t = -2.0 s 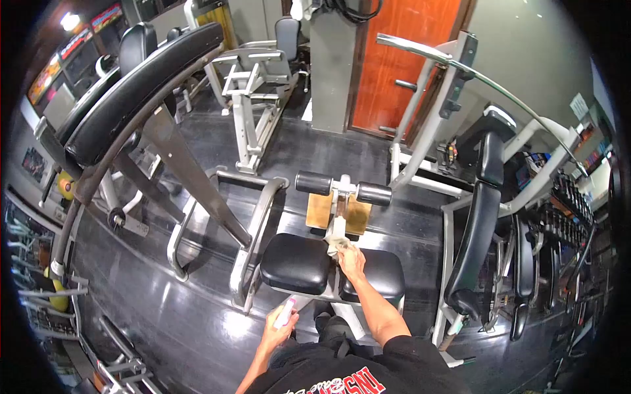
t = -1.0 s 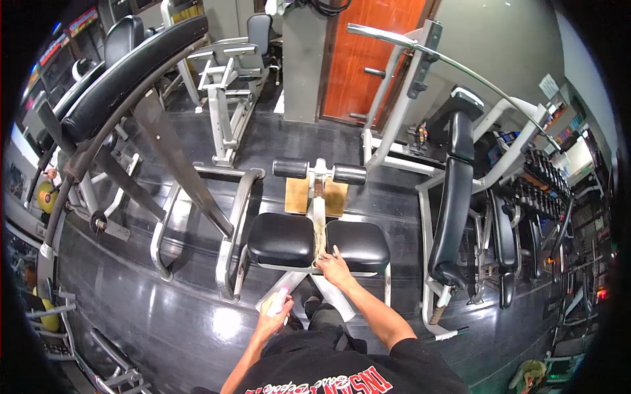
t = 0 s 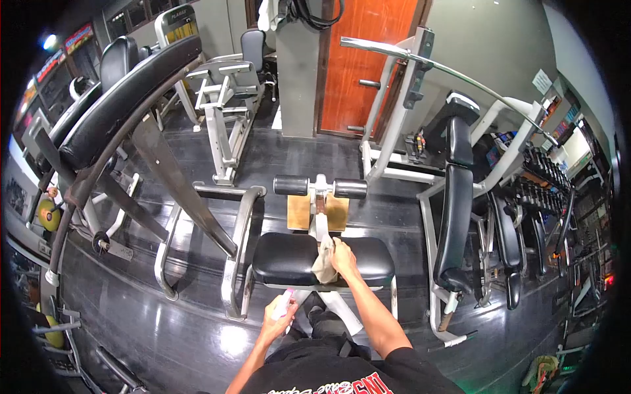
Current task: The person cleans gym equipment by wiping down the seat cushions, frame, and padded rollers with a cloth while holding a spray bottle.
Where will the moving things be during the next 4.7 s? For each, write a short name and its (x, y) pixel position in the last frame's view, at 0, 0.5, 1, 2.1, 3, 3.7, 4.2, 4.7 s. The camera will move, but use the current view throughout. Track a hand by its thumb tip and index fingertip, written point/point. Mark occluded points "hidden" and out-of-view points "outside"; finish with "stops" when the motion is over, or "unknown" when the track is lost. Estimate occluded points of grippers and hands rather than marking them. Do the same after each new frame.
beige cleaning cloth: (324, 263) (320, 261) (326, 225) (325, 260) (340, 306) (388, 308) (412, 288) (407, 281)
pink and white spray bottle: (283, 308) (279, 292) (291, 278) (296, 282) (281, 316) (313, 313) (338, 290) (337, 294)
left hand: (297, 305)/(294, 301) (290, 287)/(287, 284) (302, 270)/(298, 267) (307, 277)/(303, 274) (294, 317)/(289, 309) (325, 319)/(321, 312) (348, 295)/(341, 290) (347, 297)/(340, 292)
right hand: (332, 249)/(335, 241) (320, 288)/(323, 260) (330, 224)/(329, 222) (323, 279)/(325, 276) (350, 310)/(358, 301) (421, 303)/(403, 293) (430, 276)/(417, 271) (423, 268)/(410, 264)

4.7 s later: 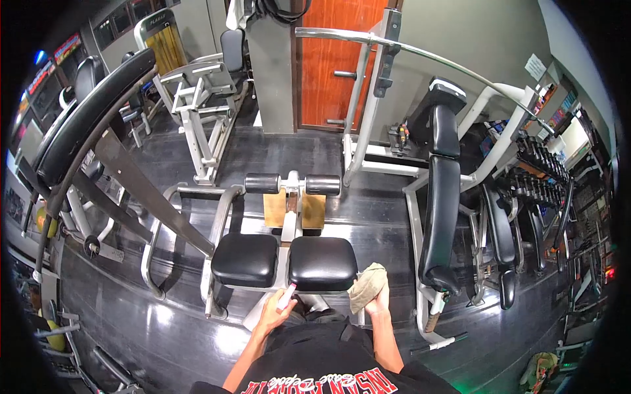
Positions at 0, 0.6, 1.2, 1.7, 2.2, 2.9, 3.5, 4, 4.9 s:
beige cleaning cloth: (368, 287) (370, 285) (374, 285) (375, 284) (369, 276) (340, 248) (322, 251) (345, 256) (334, 268)
pink and white spray bottle: (286, 298) (287, 294) (303, 295) (297, 289) (295, 288) (289, 285) (281, 284) (274, 286) (269, 293)
left hand: (296, 302)/(290, 297) (298, 297)/(290, 297) (312, 296)/(305, 295) (305, 288)/(297, 290) (304, 287)/(297, 288) (299, 283)/(295, 283) (292, 281)/(289, 281) (285, 283)/(282, 282) (282, 289)/(280, 287)
right hand: (387, 273)/(371, 268) (388, 275)/(375, 269) (392, 274)/(380, 268) (391, 272)/(379, 267) (386, 264)/(372, 259) (331, 247)/(329, 237) (317, 255)/(308, 247) (349, 261)/(338, 250) (330, 280)/(319, 264)

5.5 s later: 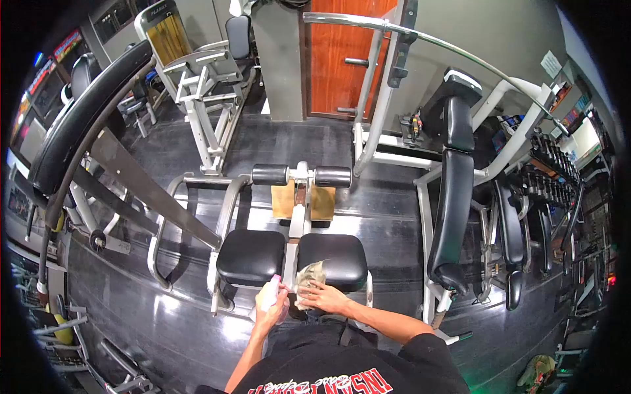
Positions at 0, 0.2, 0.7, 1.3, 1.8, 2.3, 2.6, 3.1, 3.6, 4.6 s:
beige cleaning cloth: (311, 281) (331, 286) (412, 260) (324, 264) (329, 268) (327, 276) (355, 267) (351, 264) (330, 244) (296, 246)
pink and white spray bottle: (274, 296) (278, 294) (282, 292) (281, 293) (294, 291) (287, 294) (283, 295) (275, 297) (261, 298) (257, 286)
left hand: (285, 290)/(284, 286) (289, 288)/(288, 285) (295, 287)/(294, 285) (294, 288)/(293, 284) (308, 288)/(307, 285) (301, 291)/(298, 287) (297, 291)/(295, 288) (290, 295)/(287, 291) (275, 293)/(273, 289) (268, 278)/(266, 276)
right hand: (312, 304)/(299, 299) (337, 306)/(323, 301) (417, 266)/(420, 253) (323, 276)/(312, 267) (325, 281)/(316, 268) (324, 290)/(315, 277) (358, 279)/(352, 267) (352, 274)/(345, 264) (335, 250)/(324, 244) (300, 256)/(286, 252)

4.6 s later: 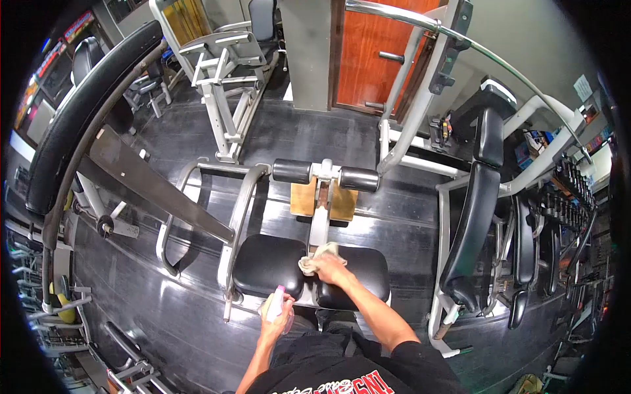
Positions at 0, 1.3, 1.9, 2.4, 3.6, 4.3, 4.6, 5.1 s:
beige cleaning cloth: (319, 259) (313, 268) (317, 271) (314, 256) (393, 278) (345, 313) (334, 312) (365, 299)
pink and white spray bottle: (279, 307) (259, 290) (258, 297) (258, 301) (308, 316) (309, 325) (285, 335) (286, 335)
left hand: (291, 300)/(288, 297) (269, 280)/(267, 278) (265, 285)/(264, 284) (265, 291)/(264, 289) (319, 307)/(316, 304) (320, 315)/(319, 312) (294, 324)/(292, 320) (295, 325)/(294, 321)
right hand: (322, 269)/(308, 264) (319, 265)/(308, 265) (319, 282)/(305, 286) (319, 252)/(311, 252) (396, 289)/(398, 276) (341, 325)/(348, 314) (337, 316)/(340, 307) (382, 294)/(390, 278)

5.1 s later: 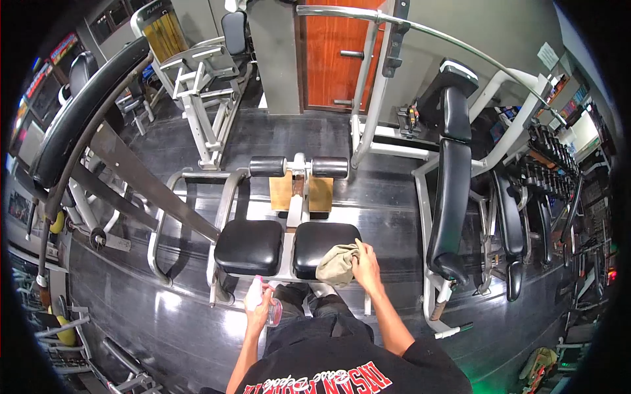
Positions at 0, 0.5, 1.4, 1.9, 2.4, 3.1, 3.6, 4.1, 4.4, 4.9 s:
beige cleaning cloth: (338, 264) (339, 264) (340, 276) (343, 248) (303, 247) (306, 256) (314, 258) (344, 241) (320, 244) (306, 235)
pink and white spray bottle: (262, 300) (263, 304) (263, 294) (267, 290) (266, 286) (276, 282) (279, 288) (275, 293) (278, 292) (275, 288)
left hand: (270, 289)/(269, 287) (270, 293)/(266, 284) (271, 281)/(270, 276) (275, 278)/(275, 277) (275, 275)/(274, 272) (285, 271)/(284, 270) (289, 278)/(287, 274) (285, 281)/(282, 276) (287, 280)/(285, 275) (283, 277)/(282, 275)
right hand: (354, 257)/(359, 240) (341, 274)/(335, 264) (351, 289)/(339, 284) (347, 255)/(347, 244) (301, 257)/(297, 252) (310, 268)/(299, 259) (315, 272)/(305, 261) (342, 252)/(339, 244) (325, 256)/(318, 247) (305, 239)/(300, 235)

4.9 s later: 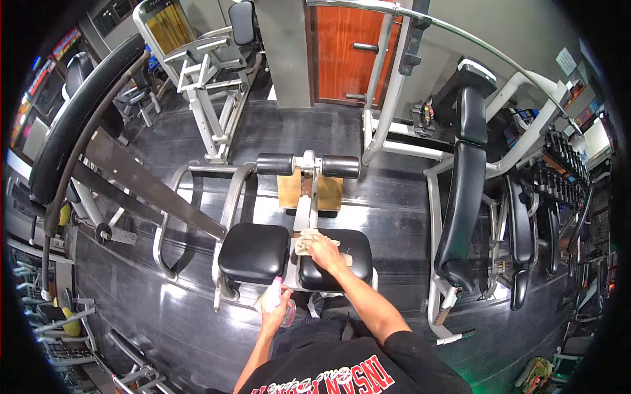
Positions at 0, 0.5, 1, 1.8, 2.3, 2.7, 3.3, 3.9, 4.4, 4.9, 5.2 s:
beige cleaning cloth: (314, 243) (306, 236) (301, 235) (369, 238) (376, 266) (358, 302) (294, 217) (292, 220) (296, 246) (292, 269) (307, 288)
pink and white spray bottle: (279, 301) (266, 299) (269, 300) (266, 306) (277, 306) (281, 309) (257, 320) (252, 322) (256, 324) (258, 320) (257, 314)
left hand: (288, 291)/(287, 288) (275, 288)/(273, 286) (276, 290)/(275, 288) (275, 297)/(274, 296) (288, 298)/(287, 296) (293, 301)/(292, 298) (264, 311)/(263, 309) (259, 312)/(258, 309) (262, 314)/(261, 311) (265, 310)/(263, 306) (263, 304)/(261, 300)
right hand: (312, 248)/(307, 243) (303, 235)/(300, 231) (302, 231)/(301, 231) (364, 236)/(360, 238) (377, 271)/(377, 264) (365, 294)/(367, 285) (289, 227)/(298, 213) (296, 224)/(296, 217) (292, 271)/(295, 270) (299, 297)/(289, 293) (319, 280)/(314, 277)

